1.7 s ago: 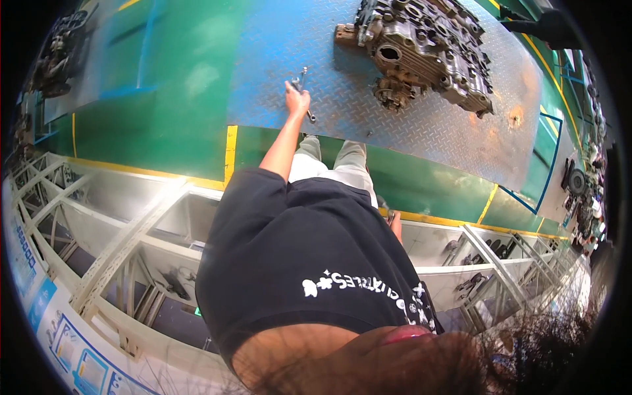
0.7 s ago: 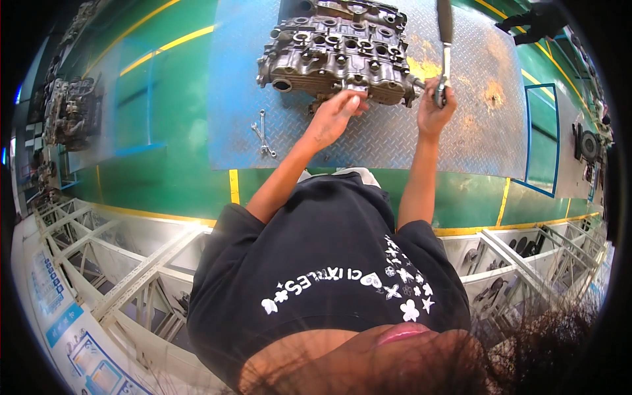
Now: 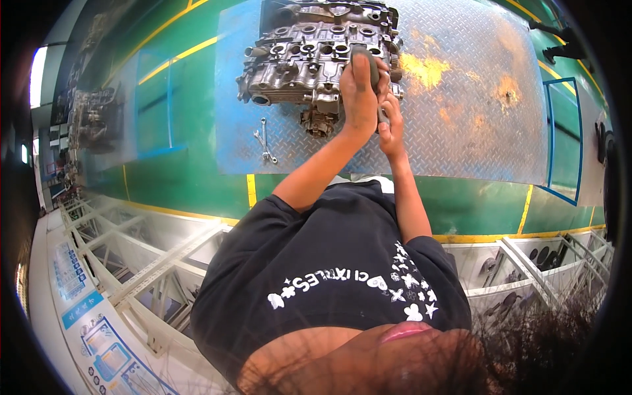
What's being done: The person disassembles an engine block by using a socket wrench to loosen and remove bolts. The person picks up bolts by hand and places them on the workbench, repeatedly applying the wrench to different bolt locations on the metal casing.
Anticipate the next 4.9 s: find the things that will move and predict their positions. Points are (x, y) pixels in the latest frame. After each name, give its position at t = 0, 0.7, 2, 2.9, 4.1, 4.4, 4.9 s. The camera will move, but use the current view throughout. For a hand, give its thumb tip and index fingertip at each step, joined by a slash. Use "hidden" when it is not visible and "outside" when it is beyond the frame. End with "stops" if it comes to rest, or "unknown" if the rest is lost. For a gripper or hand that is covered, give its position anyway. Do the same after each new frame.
ratchet socket wrench with black handle: (374, 84) (388, 88) (390, 84) (385, 93) (391, 97) (403, 117) (439, 127)
left hand: (354, 57)/(382, 72) (349, 46)/(364, 51) (401, 67)/(406, 77) (349, 70)/(376, 74) (377, 77)/(392, 87) (424, 99)/(428, 109) (465, 122)/(461, 115)
right hand: (380, 121)/(376, 109) (388, 101)/(373, 95) (375, 89)/(381, 107) (435, 126)/(421, 117) (424, 112)/(417, 92) (396, 120)/(397, 104) (425, 135)/(425, 121)

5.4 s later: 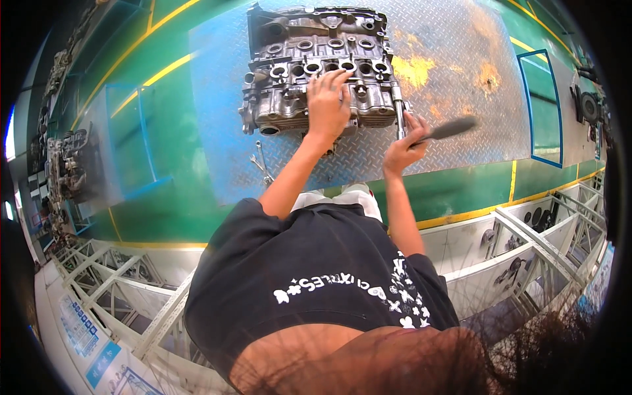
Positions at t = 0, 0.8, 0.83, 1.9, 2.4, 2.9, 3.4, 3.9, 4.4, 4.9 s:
ratchet socket wrench with black handle: (433, 135) (426, 136) (412, 131) (406, 121) (399, 124) (422, 115) (452, 127) (440, 138) (444, 142) (447, 131)
left hand: (345, 89)/(348, 74) (294, 86)/(289, 75) (294, 86)/(288, 75) (294, 86)/(290, 76) (288, 88)/(286, 77) stops
right hand: (423, 130)/(420, 118) (425, 130)/(426, 116) (417, 129)/(420, 114) (406, 125)/(416, 111) (405, 127)/(410, 115) (420, 117)/(431, 105) (440, 119)/(439, 109) (444, 133)/(443, 124) (444, 135)/(437, 123) (432, 124)/(436, 114)

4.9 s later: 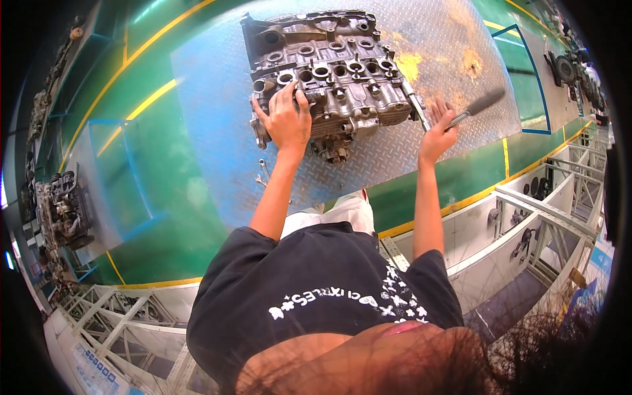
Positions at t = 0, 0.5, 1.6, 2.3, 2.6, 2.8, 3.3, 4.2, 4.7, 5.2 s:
ratchet socket wrench with black handle: (458, 118) (440, 125) (443, 118) (455, 131) (457, 121) (459, 121) (446, 124) (444, 118) (459, 116) (451, 129)
right hand: (443, 114)/(444, 104) (435, 120)/(438, 107) (436, 110)/(434, 101) (448, 122)/(442, 112) (437, 117)/(439, 107) (443, 113)/(440, 103) (432, 118)/(430, 109) (437, 117)/(437, 107) (445, 112)/(439, 105) (438, 118)/(437, 114)

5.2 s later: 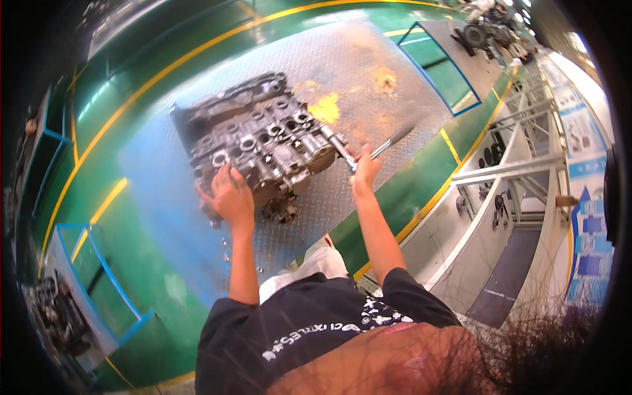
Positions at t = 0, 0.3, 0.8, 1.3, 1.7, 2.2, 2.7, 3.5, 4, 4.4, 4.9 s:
ratchet socket wrench with black handle: (381, 149) (391, 141) (384, 144) (364, 142) (348, 153) (347, 148) (343, 151) (364, 154) (381, 140) (378, 150) (346, 169)
left hand: (235, 170)/(229, 163) (236, 166)/(231, 161) (236, 167)/(230, 161) (235, 168)/(230, 162) (233, 170)/(227, 166) (234, 168)/(228, 162) (233, 169)/(228, 163) (236, 169)/(231, 162) (373, 125)/(346, 99) (420, 133)/(409, 135) (348, 162)/(353, 177)
right hand: (366, 144)/(364, 141) (370, 140)/(366, 135) (366, 143)/(365, 133) (359, 140)/(356, 131) (353, 153)/(351, 138) (352, 145)/(346, 134) (350, 150)/(343, 140) (361, 146)/(357, 142) (366, 146)/(361, 139) (358, 145)/(355, 148) (350, 157)/(353, 153)

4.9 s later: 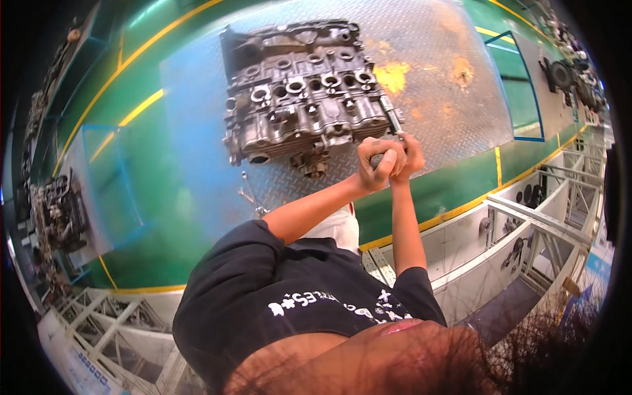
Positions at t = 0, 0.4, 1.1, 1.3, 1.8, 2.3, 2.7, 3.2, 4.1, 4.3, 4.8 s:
ratchet socket wrench with black handle: (387, 153) (441, 138) (414, 141) (434, 134) (406, 136) (401, 122) (434, 141) (384, 131) (397, 137) (429, 130) (374, 129)
left hand: (392, 150)/(392, 167) (488, 123)/(471, 131) (438, 124)/(422, 149) (489, 105)/(470, 121) (410, 110)/(410, 137) (420, 95)/(409, 125) (488, 126)/(474, 130) (394, 102)/(387, 133) (409, 106)/(402, 135) (487, 116)/(468, 124) (346, 103)/(354, 131)
right hand: (397, 140)/(401, 137) (405, 134)/(413, 132) (399, 135)/(404, 131) (406, 129)/(412, 124) (413, 128)/(414, 117) (390, 138)/(393, 138) (394, 131)/(403, 130) (384, 139)/(388, 127) (386, 141)/(392, 131) (398, 133)/(401, 132) (388, 136)/(388, 124)

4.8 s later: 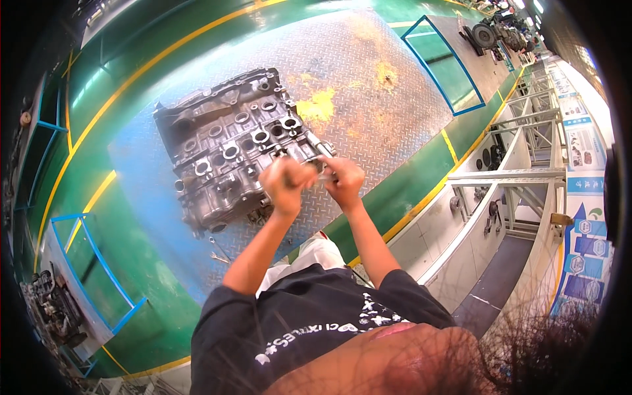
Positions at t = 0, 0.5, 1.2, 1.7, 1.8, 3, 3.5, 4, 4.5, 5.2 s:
ratchet socket wrench with black handle: (311, 171) (370, 152) (349, 172) (363, 159) (345, 172) (312, 178) (370, 160) (314, 175) (372, 152) (376, 159)
left hand: (276, 159)/(291, 181) (414, 121)/(398, 137) (369, 162)/(361, 176) (390, 136)/(381, 153) (356, 161)/(354, 177) (276, 158)/(293, 183) (420, 139)/(409, 142) (290, 160)/(300, 189) (413, 122)/(403, 134) (423, 130)/(410, 146)
right hand: (328, 169)/(323, 160) (338, 162)/(342, 158) (337, 167)/(344, 155) (347, 161)/(354, 147) (343, 163)/(347, 148) (319, 170)/(327, 151) (339, 160)/(347, 150) (326, 170)/(328, 150) (345, 159)/(355, 146) (336, 162)/(350, 149)

